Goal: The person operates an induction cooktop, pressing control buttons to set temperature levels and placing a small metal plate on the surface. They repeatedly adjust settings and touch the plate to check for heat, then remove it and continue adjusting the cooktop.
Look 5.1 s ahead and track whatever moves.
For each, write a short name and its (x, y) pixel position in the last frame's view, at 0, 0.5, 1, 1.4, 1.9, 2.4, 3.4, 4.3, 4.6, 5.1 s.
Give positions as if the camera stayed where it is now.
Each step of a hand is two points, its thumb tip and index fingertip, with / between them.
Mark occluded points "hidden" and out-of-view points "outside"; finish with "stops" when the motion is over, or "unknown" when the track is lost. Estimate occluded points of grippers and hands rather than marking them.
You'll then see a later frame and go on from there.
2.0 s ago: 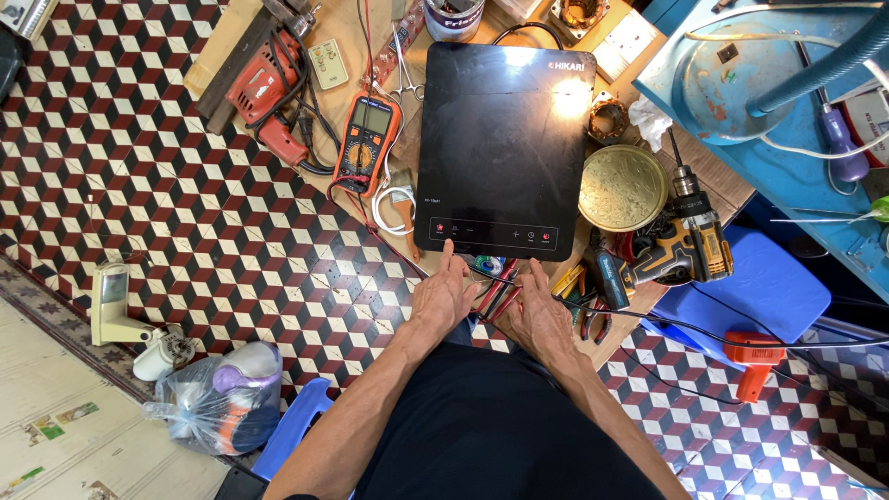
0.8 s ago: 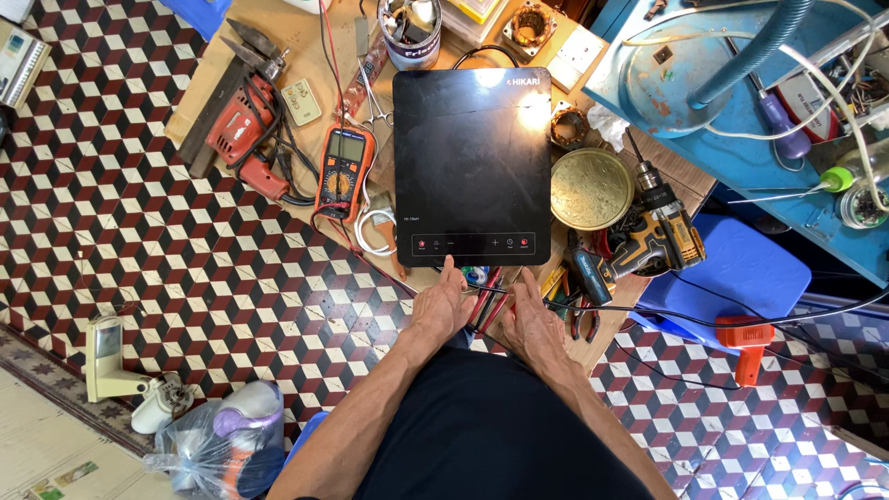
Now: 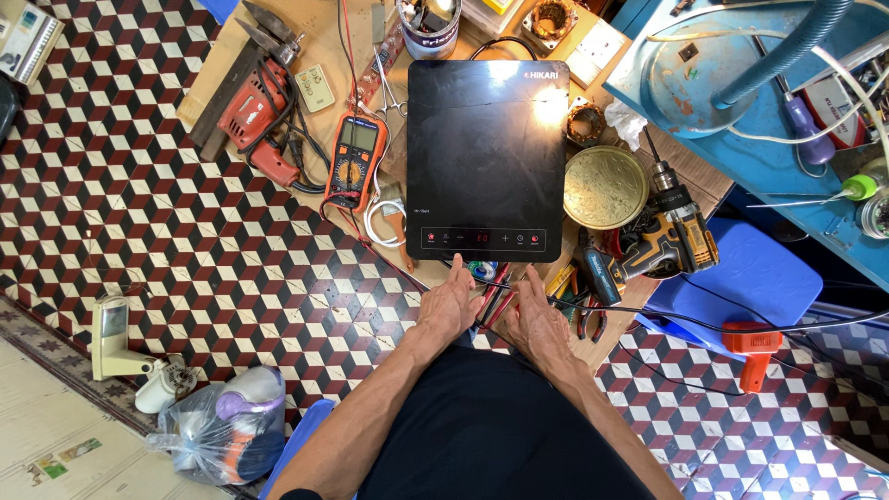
left hand: (480, 301)/(467, 284) (480, 301)/(468, 284) (480, 301)/(469, 284) (481, 302)/(468, 285) (480, 303)/(468, 286) (480, 303)/(468, 287) (481, 305)/(469, 288) (477, 280)/(465, 269) (459, 115)/(450, 110) (513, 53)/(502, 71)
right hand: (514, 309)/(520, 289) (514, 309)/(520, 290) (512, 308)/(516, 285) (513, 310)/(517, 289) (514, 307)/(517, 286) (514, 309)/(518, 290) (513, 311)/(516, 291) (514, 327)/(521, 297) (510, 323)/(524, 294) (476, 291)/(489, 287)

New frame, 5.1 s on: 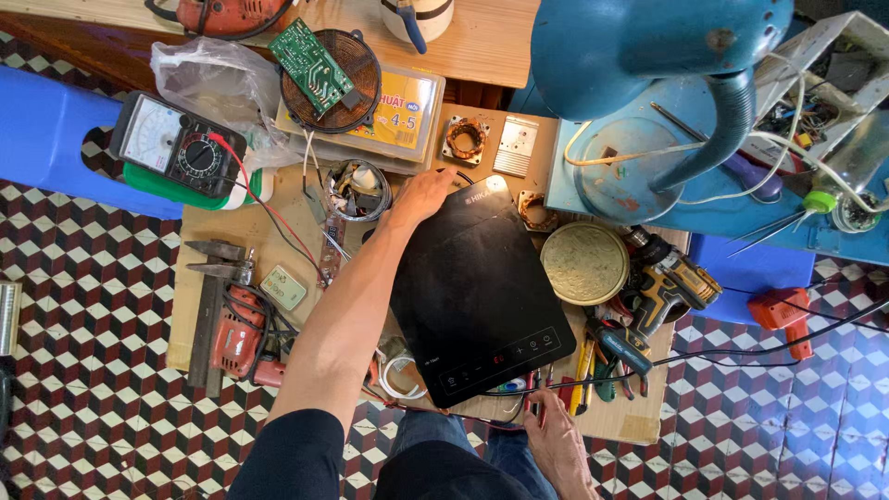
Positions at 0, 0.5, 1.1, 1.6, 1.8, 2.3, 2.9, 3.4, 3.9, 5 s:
left hand: (449, 170)/(444, 181) (461, 180)/(454, 194) (447, 196)/(460, 196) (451, 187)/(455, 192) (454, 185)/(456, 191) (451, 182)/(451, 184) (425, 395)/(422, 378) (515, 444)/(498, 428) (526, 427)/(504, 399) (523, 418)/(505, 401)
right hand: (528, 409)/(536, 394) (521, 401)/(530, 391) (518, 404)/(527, 390) (521, 407)/(529, 394) (518, 405)/(528, 390) (524, 400)/(536, 382) (557, 401)/(564, 375) (572, 438)/(568, 414) (580, 444)/(578, 420) (571, 445)/(566, 426)

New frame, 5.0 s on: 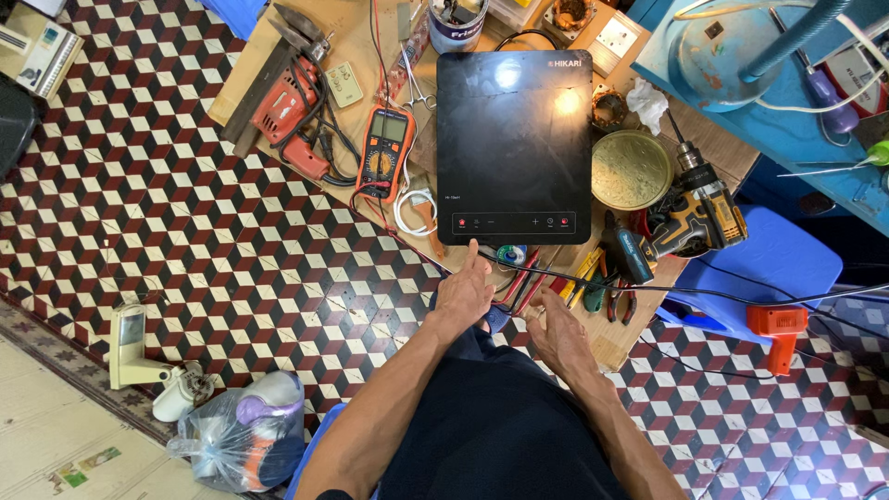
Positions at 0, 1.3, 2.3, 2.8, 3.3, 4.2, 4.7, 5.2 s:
left hand: (493, 290)/(483, 267) (488, 287)/(480, 285) (487, 288)/(477, 288) (485, 290)/(476, 288) (487, 292)/(476, 287) (481, 290)/(476, 280) (536, 259)/(526, 260) (569, 264)/(560, 269)
right hand: (531, 318)/(533, 307) (523, 305)/(525, 292) (518, 299)/(525, 284) (549, 270)/(558, 254) (543, 272)/(550, 254) (556, 276)/(568, 251) (626, 281)/(628, 274) (647, 308)/(642, 305)

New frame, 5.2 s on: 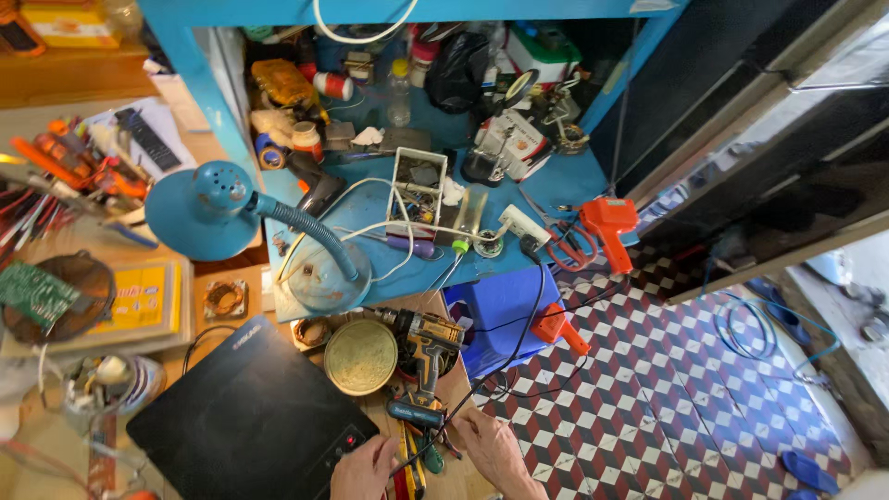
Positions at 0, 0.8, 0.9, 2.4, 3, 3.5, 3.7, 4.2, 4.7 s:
left hand: (389, 443)/(390, 449) (422, 470)/(407, 452) (411, 467)/(386, 451) (355, 496)/outside (355, 495)/outside (355, 494)/outside (372, 490)/(344, 496) (385, 478)/(376, 476) (401, 448)/(394, 443)
right hand: (460, 421)/(458, 420) (462, 394)/(460, 379) (461, 398)/(459, 383) (444, 444)/(447, 437) (445, 444)/(446, 438) (445, 442)/(446, 434) (444, 441)/(445, 433) (442, 444)/(439, 432) (453, 440)/(450, 430)

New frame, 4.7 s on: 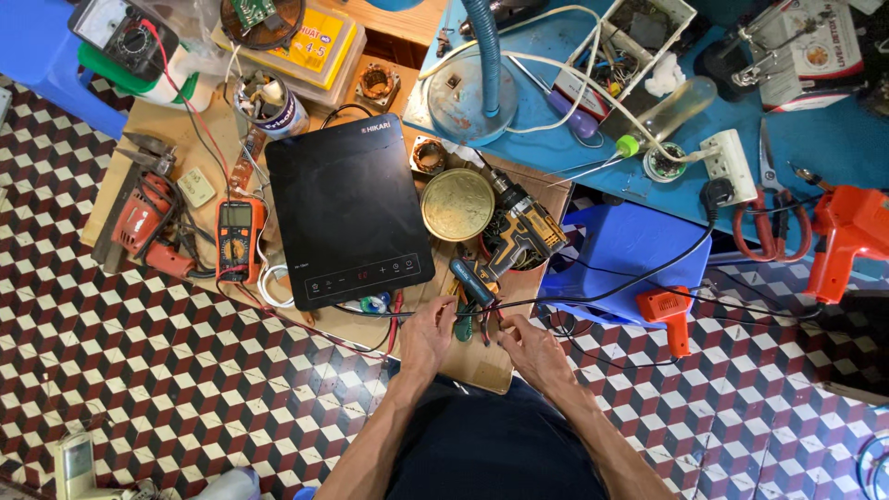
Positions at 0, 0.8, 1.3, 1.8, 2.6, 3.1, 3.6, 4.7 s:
small square metal plate: hidden hidden (641, 115) (641, 115) (641, 115) (652, 125) (642, 116) (350, 215)
clear plastic bottle with green cap: (671, 111) (671, 111) (671, 111) (679, 118) (719, 94) (720, 91) (720, 91) hidden
left hand: (453, 305)/(451, 298) (519, 281)/(520, 278) (625, 156)/(623, 131) (596, 126)/(599, 108) (621, 144)/(588, 120) (616, 143)/(600, 130) (620, 124)/(608, 124) (331, 236)/(333, 239)
right hand: (501, 333)/(504, 324) (585, 284)/(576, 284) (707, 125)/(700, 98) (701, 125)/(688, 97) (696, 104)/(741, 84) (676, 174)/(694, 167) (652, 181)/(677, 166) (484, 340)/(501, 324)

